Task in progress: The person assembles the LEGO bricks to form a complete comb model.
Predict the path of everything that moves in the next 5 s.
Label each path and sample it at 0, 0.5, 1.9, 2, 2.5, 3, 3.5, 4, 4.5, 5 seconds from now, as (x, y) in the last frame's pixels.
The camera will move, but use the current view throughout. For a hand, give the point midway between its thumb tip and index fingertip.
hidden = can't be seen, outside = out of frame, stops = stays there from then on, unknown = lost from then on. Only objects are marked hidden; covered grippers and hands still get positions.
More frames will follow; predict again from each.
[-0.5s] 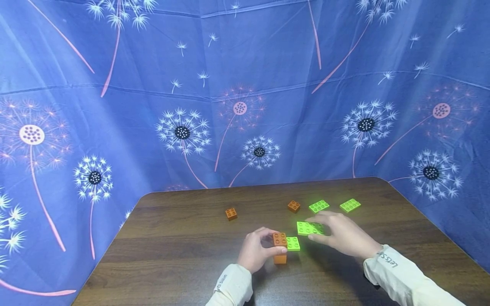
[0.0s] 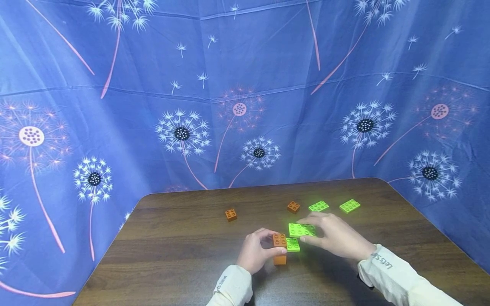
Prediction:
lime green 2x4 LEGO plate: (302, 230) (293, 234) (286, 237) stops
right hand: (304, 232) (294, 236) (285, 241) (285, 241) (285, 244) (283, 242) (284, 241) (288, 239) (298, 239) (308, 232)

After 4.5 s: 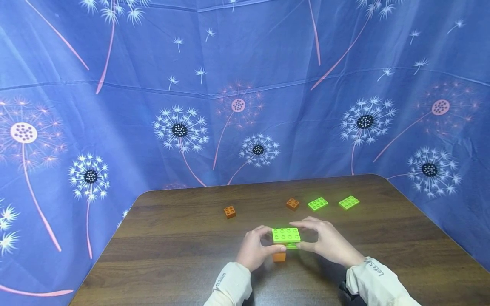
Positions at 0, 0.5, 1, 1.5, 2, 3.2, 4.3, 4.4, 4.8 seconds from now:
right hand: (297, 237) (308, 229) (316, 220) (311, 217) (306, 210) (299, 207) (304, 202) (304, 201) (302, 199)

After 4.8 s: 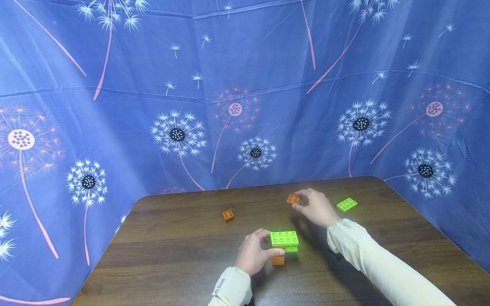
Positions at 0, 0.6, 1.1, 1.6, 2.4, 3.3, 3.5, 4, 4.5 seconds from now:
orange 2x2 LEGO brick: (293, 199) (290, 205) (283, 222) (279, 229) (278, 232) stops
right hand: (300, 201) (296, 207) (287, 223) (283, 231) (282, 235) (283, 237) stops

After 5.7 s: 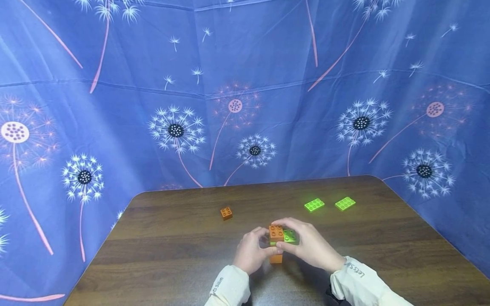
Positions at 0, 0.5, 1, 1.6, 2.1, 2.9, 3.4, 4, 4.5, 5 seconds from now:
right hand: (279, 237) (291, 238) (306, 233) (320, 227) (322, 221) (326, 209) (325, 206) (319, 207) (319, 214) (320, 216)

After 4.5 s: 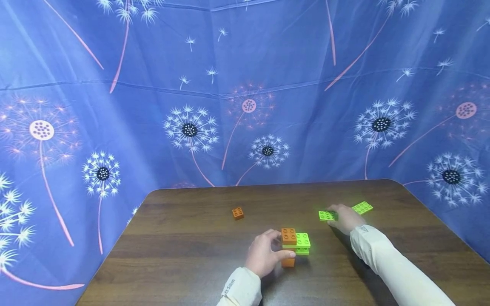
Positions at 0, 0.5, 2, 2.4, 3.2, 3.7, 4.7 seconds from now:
lime green 2x4 LEGO plate: (328, 216) (329, 218) (319, 215) (313, 219) (302, 222) (297, 230) (296, 231)
right hand: (334, 219) (335, 220) (322, 216) (314, 220) (303, 224) (298, 233) (297, 236)

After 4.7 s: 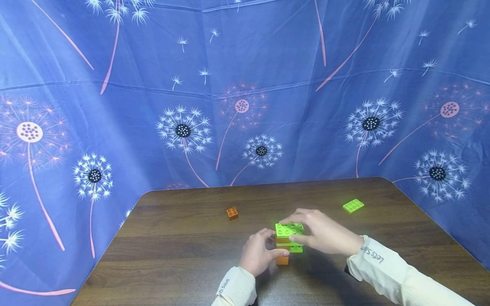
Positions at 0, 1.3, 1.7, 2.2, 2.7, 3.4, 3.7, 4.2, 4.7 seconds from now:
left hand: (291, 248) (290, 248) (290, 248) (290, 249) (291, 249) (284, 249) (278, 249) (266, 238) (254, 226)

